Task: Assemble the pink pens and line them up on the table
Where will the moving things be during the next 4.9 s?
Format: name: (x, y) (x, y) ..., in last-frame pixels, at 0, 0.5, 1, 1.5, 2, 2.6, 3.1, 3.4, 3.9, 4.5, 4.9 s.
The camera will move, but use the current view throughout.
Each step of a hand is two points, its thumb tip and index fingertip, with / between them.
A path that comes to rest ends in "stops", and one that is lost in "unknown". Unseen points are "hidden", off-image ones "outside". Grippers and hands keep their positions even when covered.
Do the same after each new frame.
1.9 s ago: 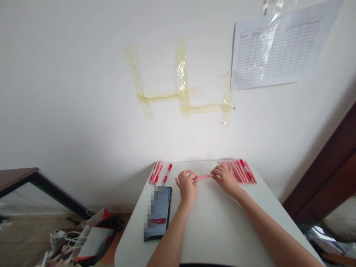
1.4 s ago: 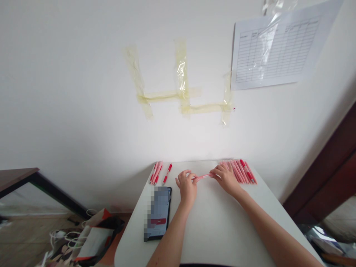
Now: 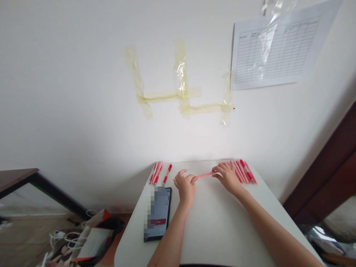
pink pen: (205, 175) (205, 176) (206, 173) (218, 169) (224, 175) (224, 175) (223, 175) (223, 174) (224, 167) (233, 168) (233, 172)
left hand: (194, 178)/(196, 179) (195, 178)/(197, 178) (195, 178)/(196, 176) (203, 185)/(201, 178) stops
right hand: (214, 174)/(212, 172) (215, 172)/(214, 177) (213, 170)/(214, 172) (224, 161)/(223, 163) (231, 159)/(230, 165) (232, 160)/(233, 168) (230, 160)/(232, 168) (231, 159)/(227, 164) (224, 165)/(224, 159) (233, 165)/(232, 165) (233, 167)/(231, 168)

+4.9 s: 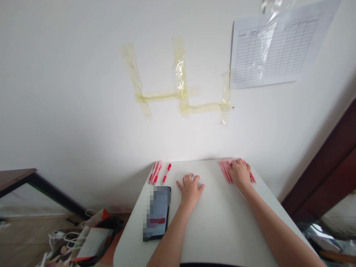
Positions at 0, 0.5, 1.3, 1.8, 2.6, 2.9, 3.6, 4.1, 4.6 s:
clear pen with red grip: (166, 174) (166, 174) (166, 174) (167, 171) (196, 177) (201, 180) stops
left hand: (202, 186)/(200, 178) (202, 185)/(200, 178) (194, 188)/(193, 180) (164, 175)/(166, 175) (190, 179)/(192, 180) (196, 183)/(198, 183) (194, 185)/(196, 182) (191, 184)/(196, 184) (189, 185)/(195, 186)
right hand: (232, 166)/(230, 167) (221, 168)/(217, 166) (207, 180)/(202, 179) (208, 180)/(202, 179) (209, 178)/(201, 172) (208, 179)/(203, 177) (210, 176)/(206, 176) stops

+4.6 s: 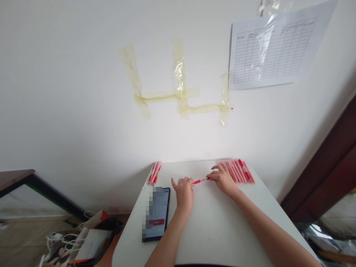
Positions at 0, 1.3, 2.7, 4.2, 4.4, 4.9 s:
left hand: (188, 186)/(194, 187) (195, 184)/(198, 181) stops

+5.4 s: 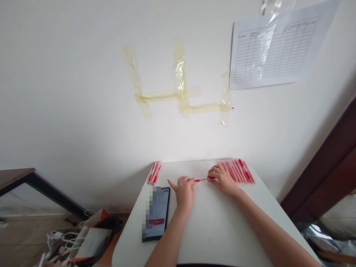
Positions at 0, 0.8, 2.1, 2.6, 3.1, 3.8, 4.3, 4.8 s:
clear pen with red grip: (200, 180) (197, 179) (190, 180) (190, 180) (190, 175) stops
red pen top with clip: (212, 178) (216, 173) (217, 172) (214, 175) (211, 175) (214, 171) (216, 170) (212, 174)
left hand: (193, 183)/(197, 181) (192, 182)/(195, 181) (190, 184)/(188, 184) (190, 183)/(188, 181) (201, 187)/(202, 186) (201, 187)/(201, 187) stops
right hand: (209, 179)/(208, 179) (215, 173)/(214, 172) (216, 173)/(214, 172) (213, 176)/(209, 175) (208, 180)/(203, 180) (212, 176)/(207, 176) (214, 175)/(210, 176) (215, 177)/(210, 181)

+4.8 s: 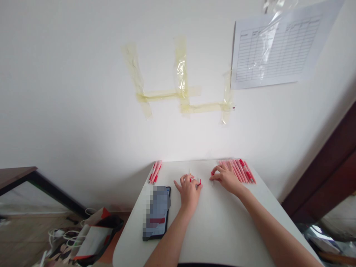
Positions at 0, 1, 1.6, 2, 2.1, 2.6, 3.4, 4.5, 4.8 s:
left hand: (200, 186)/(200, 187) (200, 186)/(201, 185) (200, 186)/(201, 185) (200, 186)/(200, 186) (201, 186)/(200, 186) (200, 186)/(201, 186) (200, 185)/(201, 183) (186, 179)/(187, 179) (186, 180)/(187, 180)

